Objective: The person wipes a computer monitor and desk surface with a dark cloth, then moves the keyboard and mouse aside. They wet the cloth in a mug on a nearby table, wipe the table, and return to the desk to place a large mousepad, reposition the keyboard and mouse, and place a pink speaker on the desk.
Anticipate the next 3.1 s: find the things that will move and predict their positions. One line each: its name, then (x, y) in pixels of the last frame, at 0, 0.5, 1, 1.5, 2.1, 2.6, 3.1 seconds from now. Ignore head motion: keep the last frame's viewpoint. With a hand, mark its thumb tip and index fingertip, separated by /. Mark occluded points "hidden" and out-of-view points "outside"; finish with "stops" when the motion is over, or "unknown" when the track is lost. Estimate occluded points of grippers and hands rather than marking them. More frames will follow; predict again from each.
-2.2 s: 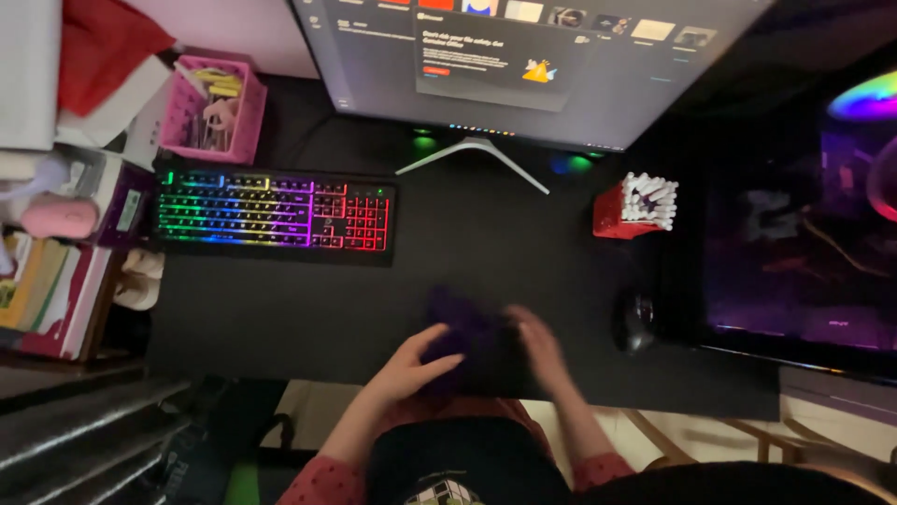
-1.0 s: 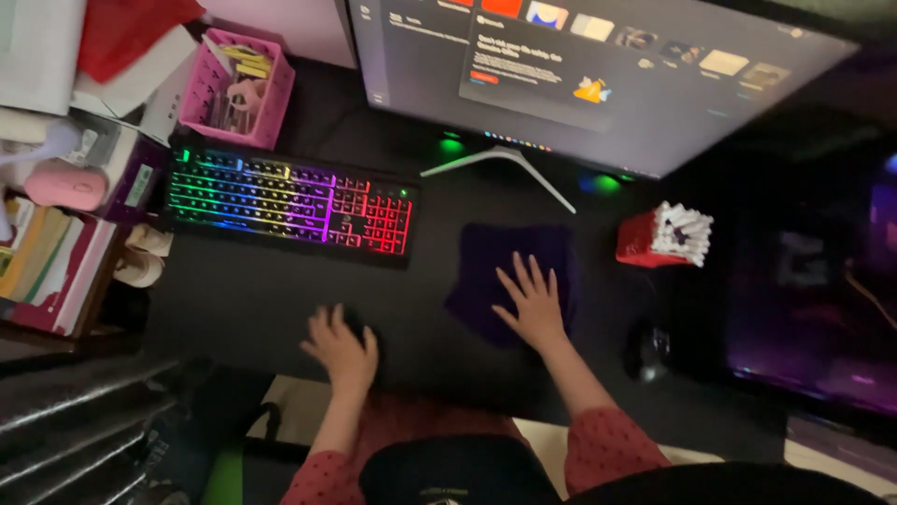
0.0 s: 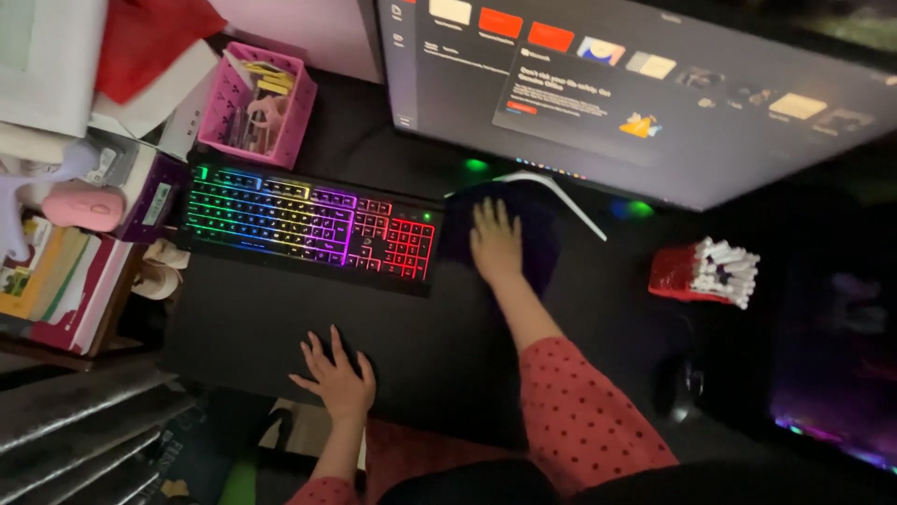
dark purple cloth: (502, 238) (509, 227) (494, 298) (480, 306) (579, 357) (613, 296) (615, 357)
right hand: (473, 238)/(474, 211) (482, 239)/(479, 214) (485, 312)/(477, 288) (451, 346)/(437, 315) (556, 371)/(577, 339) (604, 265)/(624, 239) (586, 364)/(603, 336)

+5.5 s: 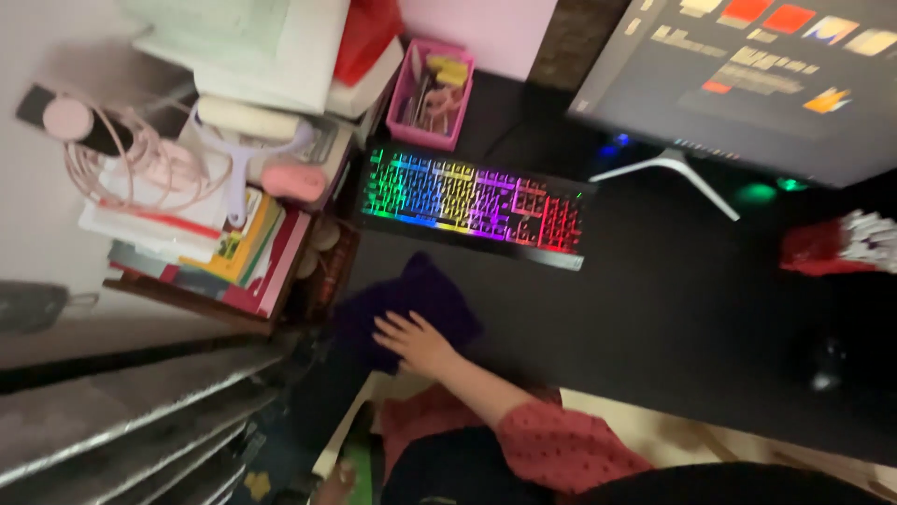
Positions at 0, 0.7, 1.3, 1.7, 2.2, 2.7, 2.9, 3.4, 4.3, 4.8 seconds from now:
dark purple cloth: (411, 314) (429, 286) (429, 286) (429, 286) (429, 286) (419, 280) (420, 291) (512, 211) (529, 118) (505, 194)
black RGB backlit keyboard: (474, 205) (467, 207) (517, 223) (658, 259) (657, 267) (666, 266) stops
right hand: (398, 365)/(373, 334) (587, 242)/(583, 240) (637, 255)/(637, 257) (777, 309)/(781, 309) (764, 317)/(769, 316) (742, 305)/(752, 287) (633, 307)/(641, 293) (633, 325)/(643, 302) stops

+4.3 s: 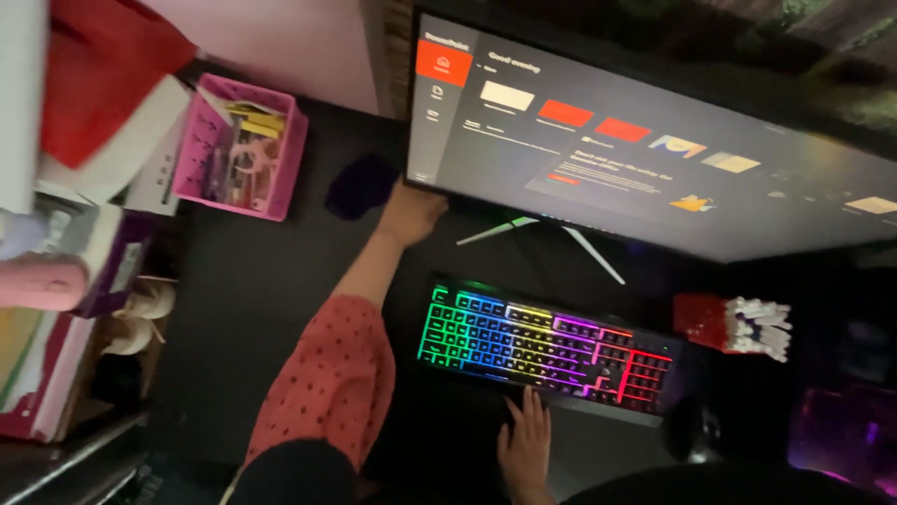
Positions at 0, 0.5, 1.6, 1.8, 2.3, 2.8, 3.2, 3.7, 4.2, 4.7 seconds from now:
dark purple cloth: (370, 189) (342, 288) (352, 305) (350, 359) (444, 481) (251, 472) (348, 307) (146, 395) (282, 260) (398, 256)
left hand: (444, 198)/(451, 181) (384, 315)/(400, 299) (200, 504)/(197, 479) outside/(196, 487) (135, 417)/(101, 417) (154, 398)/(131, 394) (154, 395)/(134, 388) (162, 396)/(140, 392) (152, 392)/(139, 380) (154, 397)/(140, 382)
right hand: (505, 420)/(508, 396) (506, 420)/(510, 398) (387, 291)/(380, 269) (362, 361)/(361, 347) (493, 455)/(502, 418) (298, 412)/(281, 386) (353, 280)/(363, 253) (223, 375)/(205, 378) (303, 272)/(287, 256) (440, 212)/(455, 186)

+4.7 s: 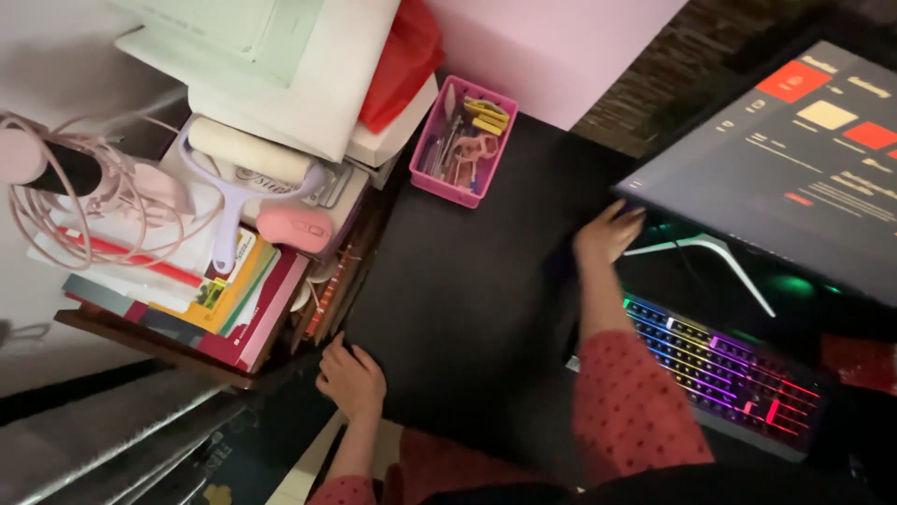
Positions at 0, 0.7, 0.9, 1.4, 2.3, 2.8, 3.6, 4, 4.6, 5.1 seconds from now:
dark purple cloth: (575, 255) (491, 281) (452, 397) (540, 434) (562, 350) (562, 414) outside outside outside outside
left hand: (353, 348)/(340, 334) (354, 353)/(339, 340) (353, 357)/(338, 344) (432, 363)/(415, 341) (521, 348)/(549, 323) (483, 365)/(500, 356) outside outside outside outside
right hand: (603, 224)/(622, 201) (477, 302)/(464, 282) (445, 417)/(420, 407) (523, 455)/(547, 441) (589, 364)/(604, 342) (592, 391)/(610, 383) outside outside outside outside

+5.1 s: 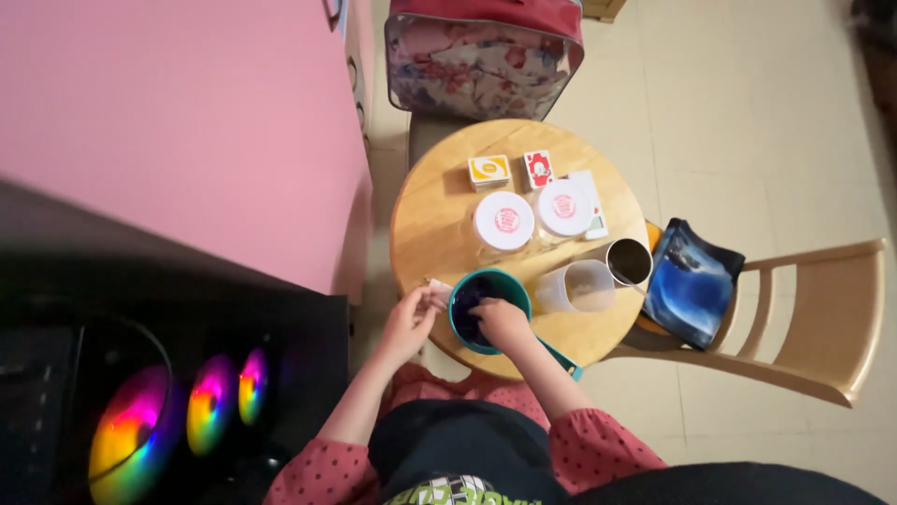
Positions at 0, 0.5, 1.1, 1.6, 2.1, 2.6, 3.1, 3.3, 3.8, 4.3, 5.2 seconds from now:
dark purple cloth: (479, 306) (479, 306) (481, 305) (484, 301) (473, 297) (494, 291) (472, 292) (476, 295) (516, 280) (497, 289) (502, 305)
left hand: (433, 306)/(438, 289) (433, 316)/(445, 300) (457, 302)/(445, 294) (456, 287)/(450, 277) (454, 286)/(446, 274) (460, 285)/(457, 272) (457, 294)/(459, 283) (465, 302)/(472, 278) (501, 299)/(500, 277) (486, 296)/(495, 267) (486, 323)/(513, 277)
right hand: (480, 319)/(471, 313) (490, 299)/(483, 297) (473, 318)/(472, 321) (489, 292)/(490, 286) (470, 308)/(463, 308) (497, 280)/(498, 271) (467, 309)/(468, 308) (473, 301)/(470, 299) (553, 277)/(544, 263) (514, 321)/(521, 306) (505, 307)/(489, 318)

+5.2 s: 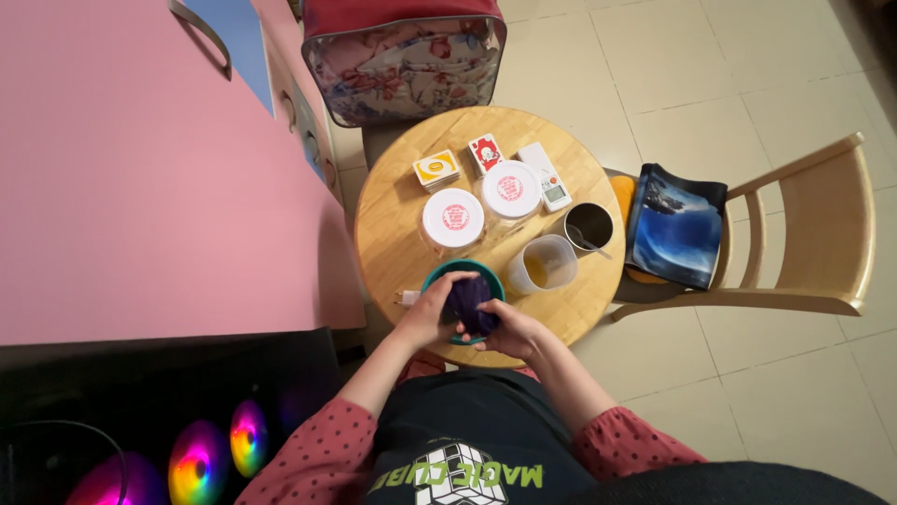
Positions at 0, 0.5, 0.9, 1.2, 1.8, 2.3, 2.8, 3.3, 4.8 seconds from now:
dark purple cloth: (472, 303) (471, 292) (464, 289) (468, 306) (464, 294) (460, 286) (462, 285) (475, 289) (452, 298)
left hand: (459, 325)/(474, 274) (449, 299)/(467, 263) (438, 320)/(444, 261) (476, 292)/(482, 285) (455, 310)/(460, 295) (477, 306)/(474, 286) (479, 303)/(474, 277) (442, 310)/(447, 281) (479, 303)/(474, 280)
right hand: (477, 304)/(464, 318) (451, 322)/(471, 283) (450, 315)/(456, 304) (460, 331)/(463, 325) (473, 299)/(472, 293) (470, 274)/(468, 278) (474, 269)/(470, 273) (474, 321)/(491, 319) (453, 268)/(439, 263)

